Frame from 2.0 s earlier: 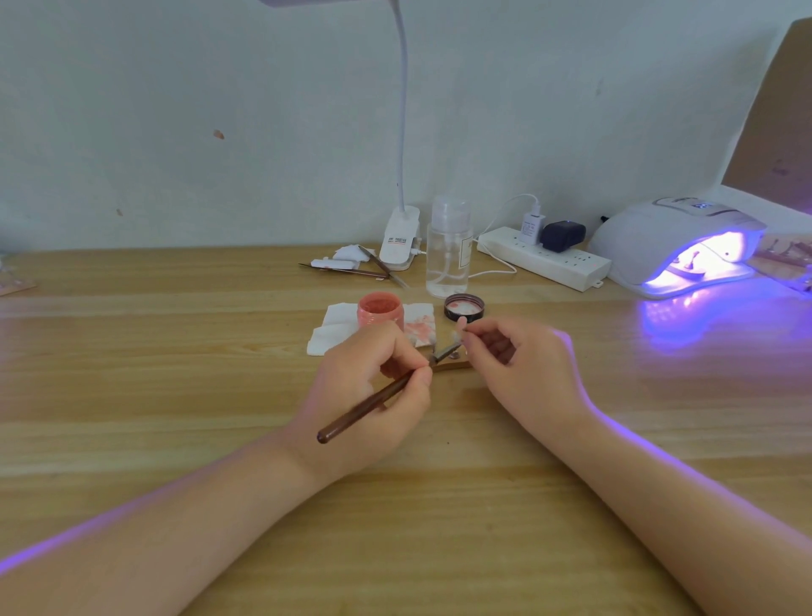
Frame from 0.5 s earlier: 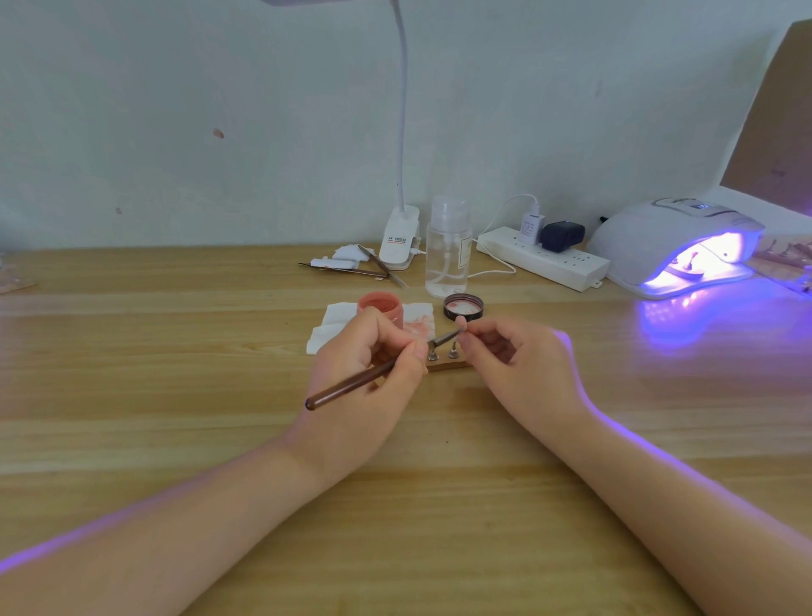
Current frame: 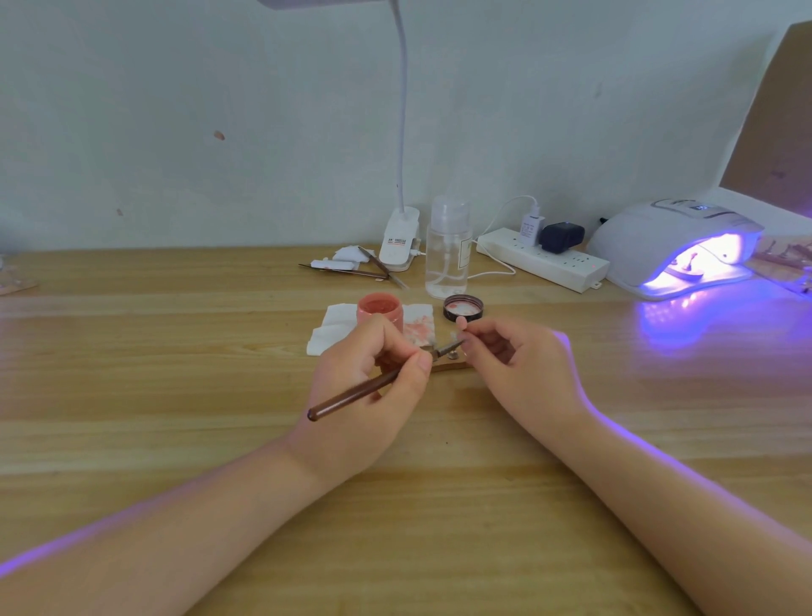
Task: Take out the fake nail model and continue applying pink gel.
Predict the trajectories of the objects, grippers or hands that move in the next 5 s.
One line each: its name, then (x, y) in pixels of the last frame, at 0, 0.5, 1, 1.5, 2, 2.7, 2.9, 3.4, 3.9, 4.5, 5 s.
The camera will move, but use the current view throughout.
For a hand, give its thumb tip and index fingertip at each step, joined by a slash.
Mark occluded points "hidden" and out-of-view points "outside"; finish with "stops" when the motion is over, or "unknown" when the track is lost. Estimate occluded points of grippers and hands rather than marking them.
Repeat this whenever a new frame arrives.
brown-handled nail brush: (387, 377) (378, 361) (388, 361) (393, 365) (381, 359) (390, 364) (381, 381) (381, 363) (386, 368) (387, 376) (394, 379)
left hand: (426, 354)/(415, 366) (419, 331)/(413, 356) (424, 345)/(422, 352) (426, 354)/(427, 354) (415, 335)/(415, 346) (428, 351)/(426, 353) (419, 359)/(414, 364) (420, 340)/(415, 360) (424, 350)/(418, 358) (423, 359)/(414, 367) (426, 362)/(429, 365)

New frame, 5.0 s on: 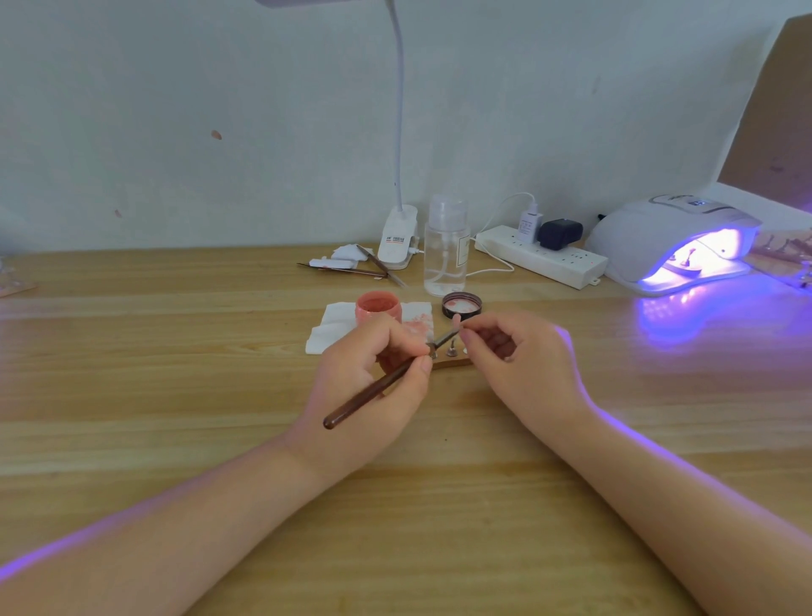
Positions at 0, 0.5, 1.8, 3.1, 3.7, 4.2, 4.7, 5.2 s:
brown-handled nail brush: (392, 376) (385, 374) (376, 351) (361, 352) (363, 351) (366, 351) (374, 357) (388, 366)
fake nail on metal peg: (459, 325) (458, 325) (460, 325) (469, 340) (471, 334) hidden hidden hidden
fake nail on metal peg: (452, 347) (452, 347) (452, 347) (452, 347) (452, 347) (452, 342) (458, 331) (449, 329)
left hand: (425, 359)/(427, 362) (422, 355)/(415, 362) (411, 328)/(414, 344) (400, 322)/(405, 332) (395, 325)/(400, 333) (398, 327)/(404, 336) (408, 337)/(409, 341) (418, 346)/(423, 341)
right hand: (464, 331)/(454, 330) (463, 332)/(453, 329) (459, 333)/(452, 331) (468, 333)/(470, 349) (452, 343)/(455, 349) (448, 341)/(454, 349) (456, 335)/(460, 342) (448, 336)/(441, 328)

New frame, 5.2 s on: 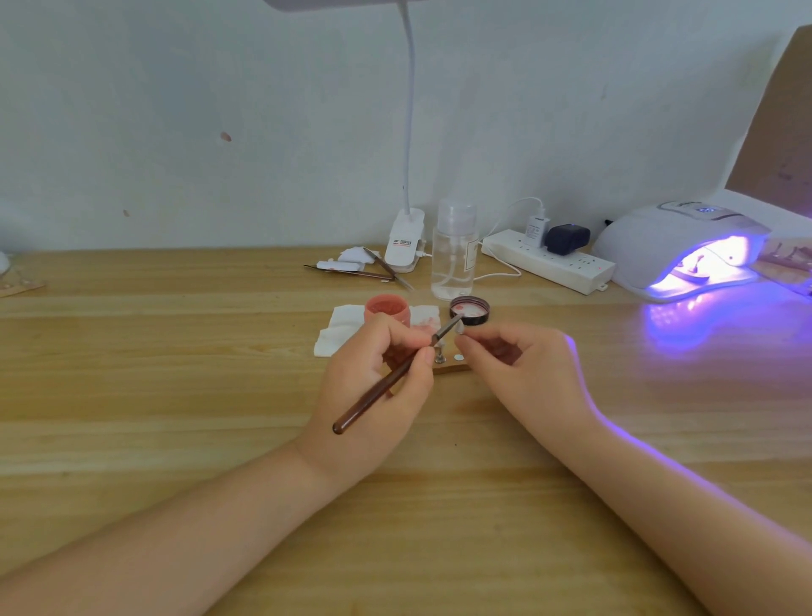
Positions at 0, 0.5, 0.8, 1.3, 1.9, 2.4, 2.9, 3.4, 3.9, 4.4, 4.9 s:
brown-handled nail brush: (400, 371) (386, 383) (395, 365) (394, 373) (336, 258) (357, 267) (307, 273) (284, 271) (270, 268) (391, 356) (404, 375)
left hand: (430, 351)/(435, 346) (423, 356)/(418, 363) (429, 345)/(432, 350) (430, 348)/(424, 361) (358, 257)/(355, 267) (366, 285)/(368, 291) (324, 278)/(324, 283) (305, 276)/(299, 278) (295, 265)/(294, 272) (418, 336)/(425, 341) (430, 350)/(431, 353)

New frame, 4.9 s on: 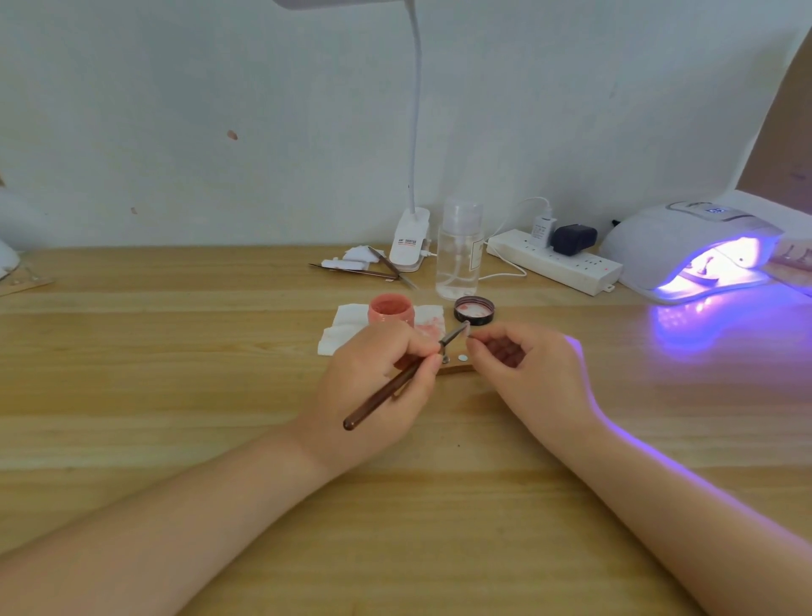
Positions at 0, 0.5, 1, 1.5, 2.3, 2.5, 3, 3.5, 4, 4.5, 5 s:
brown-handled nail brush: (407, 375) (404, 373) (396, 367) (384, 354) (376, 359) (384, 351) (394, 358) (396, 361) (395, 363) (387, 356) (381, 357)
left hand: (434, 350)/(435, 353) (434, 351)/(435, 349) (429, 344)/(428, 352) (420, 330)/(426, 342) (411, 334)/(412, 350) (416, 326)/(421, 344) (429, 340)/(434, 348) (430, 344)/(436, 342) (428, 347)/(430, 350) (423, 334)/(430, 348) (415, 335)/(417, 349)

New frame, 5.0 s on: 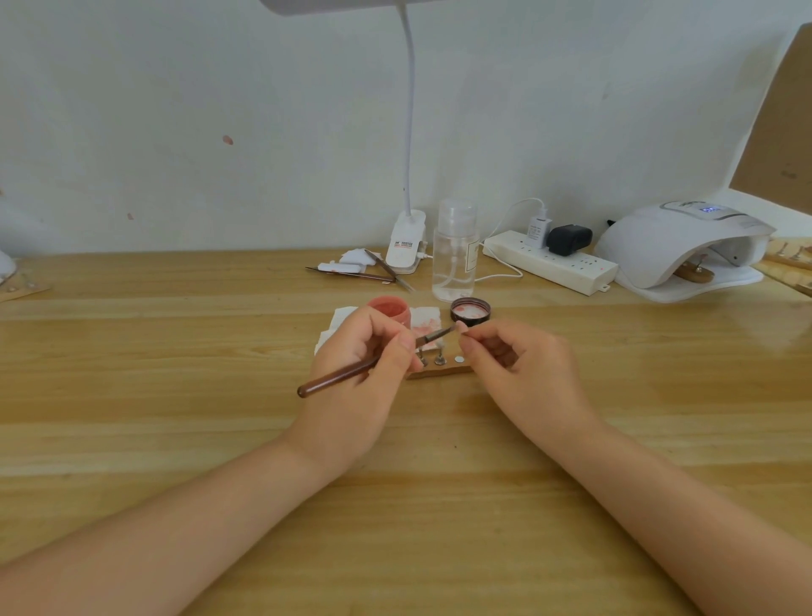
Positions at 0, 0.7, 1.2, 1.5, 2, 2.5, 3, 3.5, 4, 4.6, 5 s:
brown-handled nail brush: (377, 359) (371, 360) (385, 379) (390, 365) (397, 368) (398, 368) (391, 373) (381, 377) (368, 357) (361, 353) (357, 353)
fake nail on metal peg: (463, 333) (461, 333) (460, 334) (460, 335) (464, 332) (466, 331) (466, 330) (470, 328) (474, 311) (464, 293) (458, 330)
left hand: (410, 337)/(412, 351) (408, 335)/(409, 350) (420, 357)/(414, 371) (427, 344)/(430, 345) (431, 352)/(439, 341) (438, 351)/(440, 343) (431, 353)/(429, 356) (418, 352)/(416, 361) (398, 330)/(405, 340) (387, 329)/(390, 328) (387, 325)/(389, 326)
right hand: (462, 342)/(453, 341) (463, 341)/(454, 338) (470, 341)/(462, 338) (468, 342)/(460, 338) (467, 338)/(457, 339) (465, 337)/(458, 337) (464, 338)/(457, 337) (462, 337)/(458, 336) (467, 313)/(465, 320) (464, 295)/(462, 295) (456, 328)/(457, 350)

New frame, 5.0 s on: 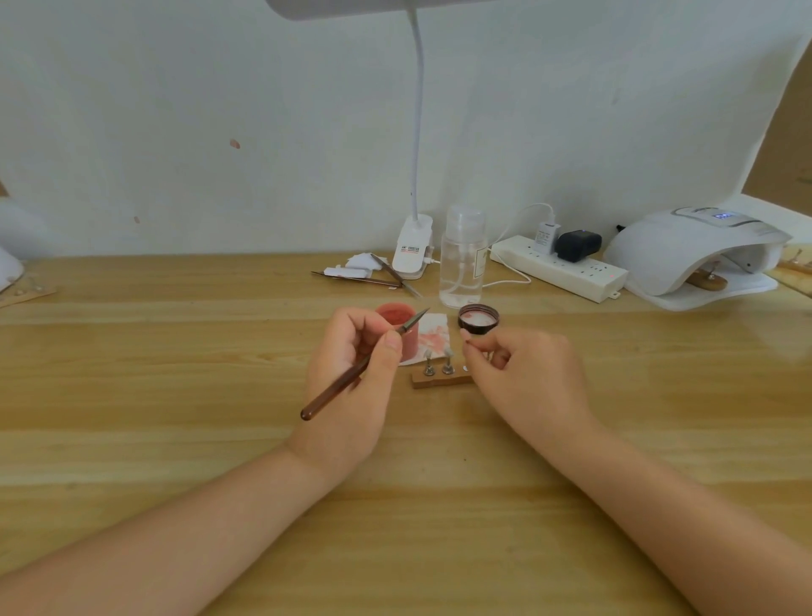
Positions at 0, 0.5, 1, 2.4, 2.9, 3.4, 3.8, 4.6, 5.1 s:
brown-handled nail brush: (365, 363) (367, 362) (345, 267) (298, 282) (353, 313) (389, 370) (381, 380) (382, 366) (388, 370)
fake nail on metal peg: (467, 339) (468, 354) (468, 355) (470, 323) (475, 314) (474, 317) stops
left hand: (396, 335)/(398, 336) (398, 335)/(399, 336) (362, 267)/(365, 279) (317, 285)/(322, 292) (390, 288)/(394, 279) (431, 347)/(433, 339) (419, 350)/(431, 340) (421, 344)/(432, 330) (429, 349)/(434, 332)
right hand: (465, 337)/(466, 359) (463, 347)/(480, 376) (457, 349)/(473, 375) (451, 334)/(455, 335) (462, 325)/(461, 324) (459, 328)/(460, 325) (459, 328)/(461, 328) (464, 326)/(467, 320) (465, 326)/(468, 318)

